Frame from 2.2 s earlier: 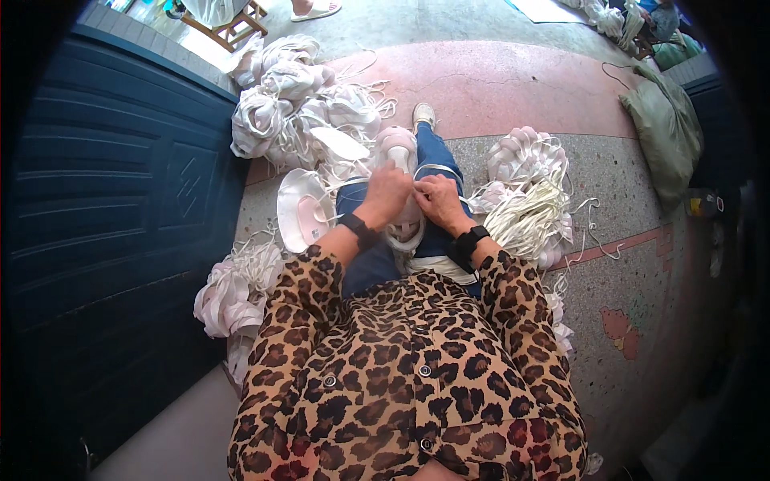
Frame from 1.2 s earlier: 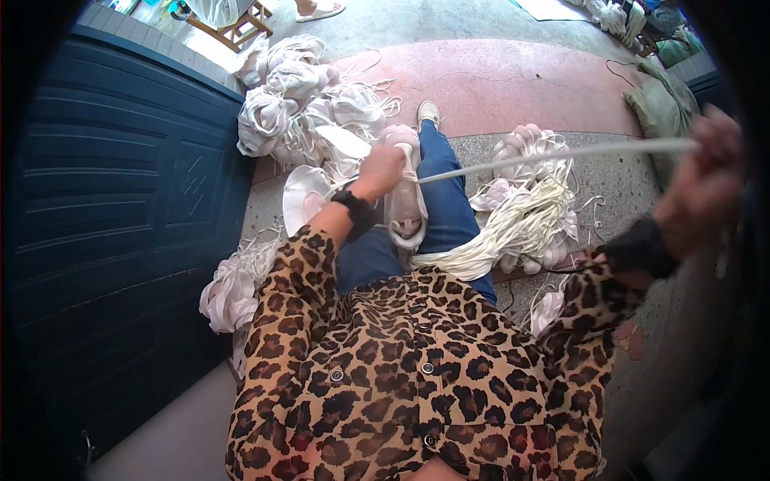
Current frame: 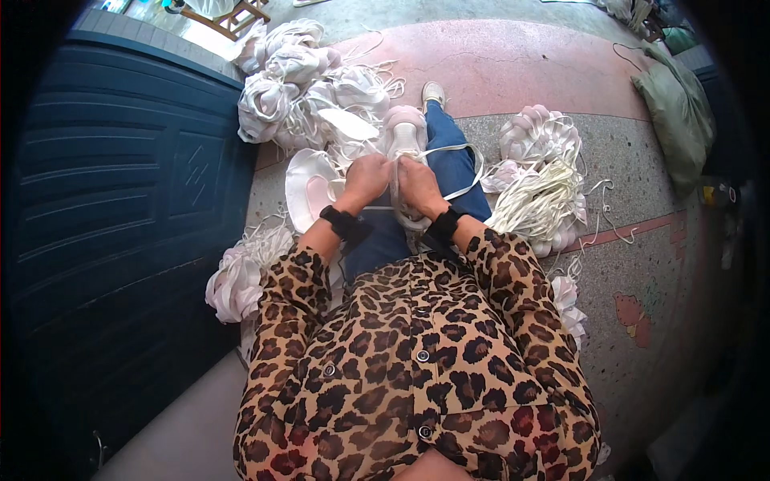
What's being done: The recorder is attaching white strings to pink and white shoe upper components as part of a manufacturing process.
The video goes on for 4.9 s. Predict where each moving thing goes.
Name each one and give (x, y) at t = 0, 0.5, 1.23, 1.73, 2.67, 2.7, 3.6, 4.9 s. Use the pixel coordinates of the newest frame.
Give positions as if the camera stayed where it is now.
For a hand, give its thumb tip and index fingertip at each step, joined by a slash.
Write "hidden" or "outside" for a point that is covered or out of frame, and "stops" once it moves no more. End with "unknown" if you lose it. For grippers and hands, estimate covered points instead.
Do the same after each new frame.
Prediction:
white shoelace: (423, 153) (412, 156) (390, 162) (410, 156) (422, 160) (419, 161) (409, 161) (413, 156)
left hand: (391, 164)/(385, 166) (381, 153)/(383, 157) (403, 178)/(379, 161) (374, 153)/(374, 147) (278, 125)/(278, 137) (253, 128)/(248, 142) (382, 174)/(382, 177) (396, 179)/(395, 174)
right hand: (400, 168)/(401, 167) (406, 173)/(408, 169) (395, 171)/(398, 176) (526, 136)/(539, 158) (693, 160)/(690, 164) (691, 163)/(687, 165) (432, 169)/(434, 171) (431, 173)/(428, 168)

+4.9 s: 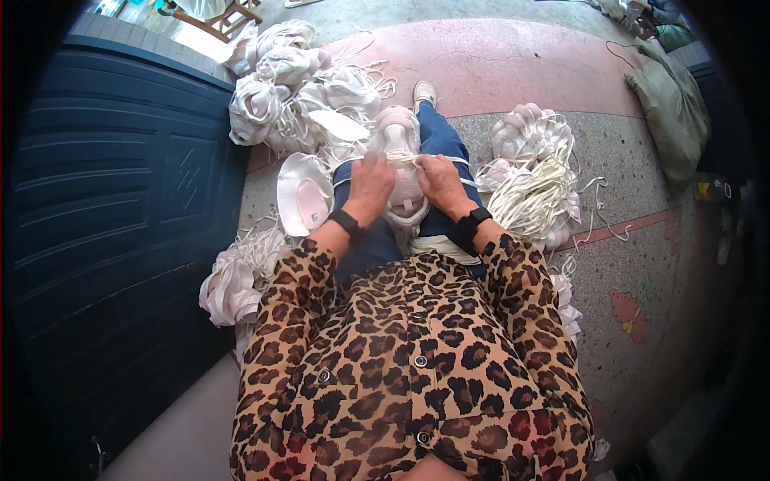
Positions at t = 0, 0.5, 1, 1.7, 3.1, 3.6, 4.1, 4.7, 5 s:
left hand: (386, 181)/(385, 176) (386, 136)/(389, 135) (392, 176)/(389, 178) (394, 177)/(391, 179) (403, 172)/(402, 162) (396, 196)/(402, 188) (394, 196)/(401, 187) (388, 172)/(394, 150) (379, 166)/(386, 143)
right hand: (421, 175)/(418, 169) (416, 175)/(416, 173) (408, 210)/(411, 208) (414, 210)/(414, 208) (425, 149)/(425, 154) (415, 173)/(414, 175) (408, 169)/(409, 168) (407, 165)/(406, 157) (409, 166)/(407, 159)

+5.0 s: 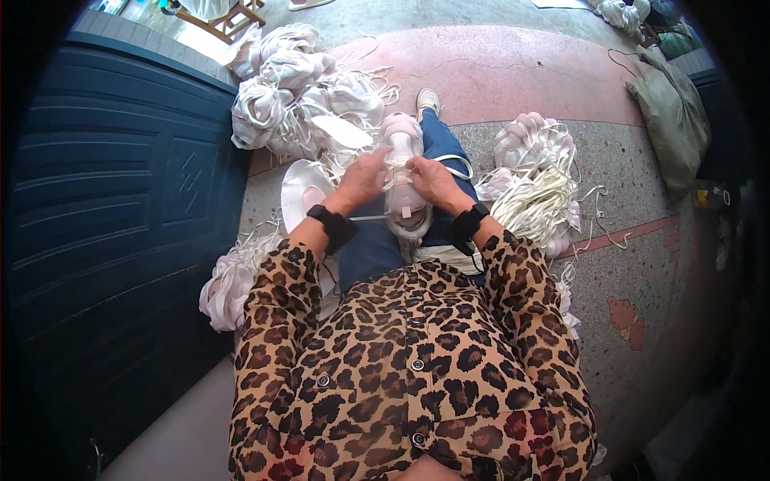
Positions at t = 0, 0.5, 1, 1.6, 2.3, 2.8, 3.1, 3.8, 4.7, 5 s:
white shoelace: (402, 170) (403, 172) (389, 170) (359, 179) (408, 180) (413, 183) (413, 183) (426, 183) (408, 181) (404, 174)
left hand: (383, 174)/(391, 151) (368, 178)/(375, 169) (302, 150)/(314, 148) (180, 171)/(183, 168) (396, 172)/(390, 167) (394, 156)/(393, 156) (395, 169)/(390, 161) (378, 164)/(377, 166) (351, 182)/(355, 179) (379, 174)/(373, 176)
right hand: (413, 174)/(411, 167) (425, 162)/(418, 156) (429, 156)/(426, 156) (420, 180)/(425, 180) (430, 195)/(433, 195) (461, 203)/(457, 212) (453, 199)/(449, 208) (624, 220)/(620, 230) (487, 187)/(486, 185) (418, 190)/(416, 181)

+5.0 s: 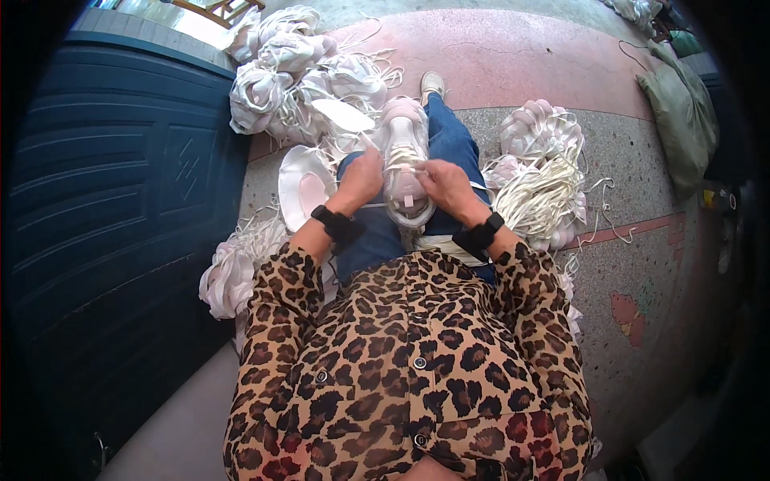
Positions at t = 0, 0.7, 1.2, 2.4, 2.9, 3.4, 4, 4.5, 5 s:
white shoelace: (405, 160) (397, 159) (416, 158) (410, 157) (371, 155) (343, 167) (403, 163) stops
left hand: (379, 160)/(374, 162) (385, 157)/(378, 158) (408, 164)/(407, 158) (406, 168)/(407, 163) (236, 113)/(250, 107) (149, 149)/(166, 137) (330, 165)/(336, 166) (376, 175)/(376, 179) (383, 177)/(382, 178)
right hand: (421, 178)/(419, 167) (413, 164)/(409, 154) (424, 162)/(427, 152) (408, 167)/(409, 163) (409, 169)/(409, 161) (420, 163)/(417, 154) (431, 193)/(432, 191) (432, 171)/(432, 166) (426, 172)/(429, 169)

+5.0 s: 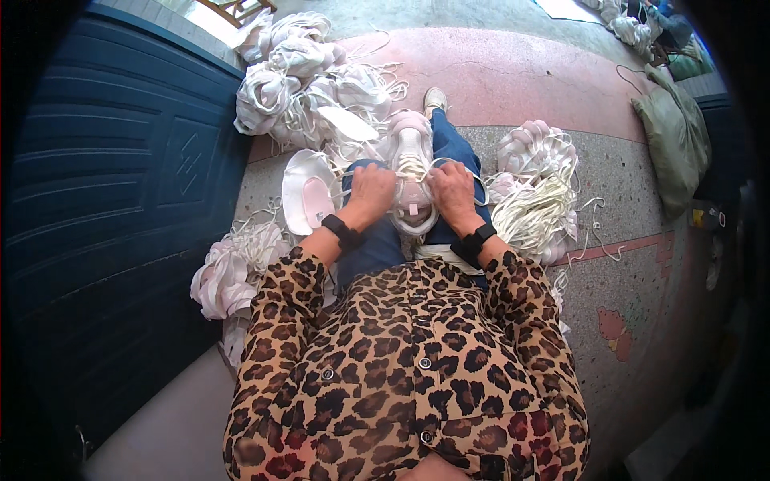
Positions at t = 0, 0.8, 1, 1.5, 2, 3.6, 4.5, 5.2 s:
white shoelace: (411, 170) (413, 173) (421, 173) (439, 158) (437, 181) (451, 186) (431, 179) (423, 173)
left hand: (389, 185)/(388, 186) (387, 187)/(386, 186) (410, 164)/(409, 159) (439, 158)/(436, 140) (446, 168)/(441, 150) (412, 179)/(413, 175) (419, 174)/(419, 170) (403, 185)/(401, 182)
right hand: (431, 183)/(433, 180) (441, 187)/(441, 181) (437, 188)/(436, 182) (432, 193)/(430, 186) (567, 155)/(555, 156) (531, 163)/(531, 143) (442, 181)/(433, 174) (438, 162)/(432, 158)

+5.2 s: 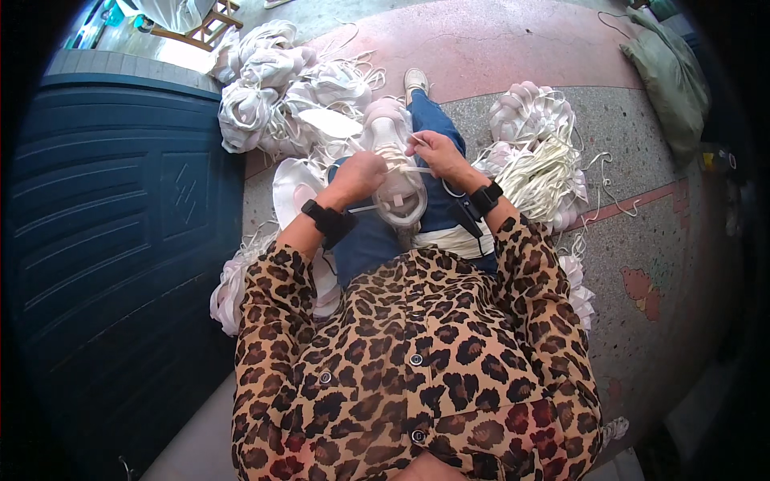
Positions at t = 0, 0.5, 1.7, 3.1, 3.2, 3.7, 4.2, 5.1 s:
white shoelace: (402, 161) (398, 152) (367, 168) (390, 165) (400, 162) (428, 155) (388, 167) (389, 166)
left hand: (383, 177)/(382, 174) (392, 151)/(383, 152) (327, 183)/(327, 175) (364, 162)/(363, 159) (371, 158)/(371, 155) (414, 181)/(420, 171) (260, 145)/(263, 149) (362, 185)/(360, 192)
right hand: (415, 147)/(409, 144) (394, 152)/(390, 149) (395, 175)/(393, 171) (553, 101)/(552, 131) (566, 97)/(564, 128) (527, 65)/(525, 89) (461, 151)/(454, 140) (420, 180)/(421, 176)

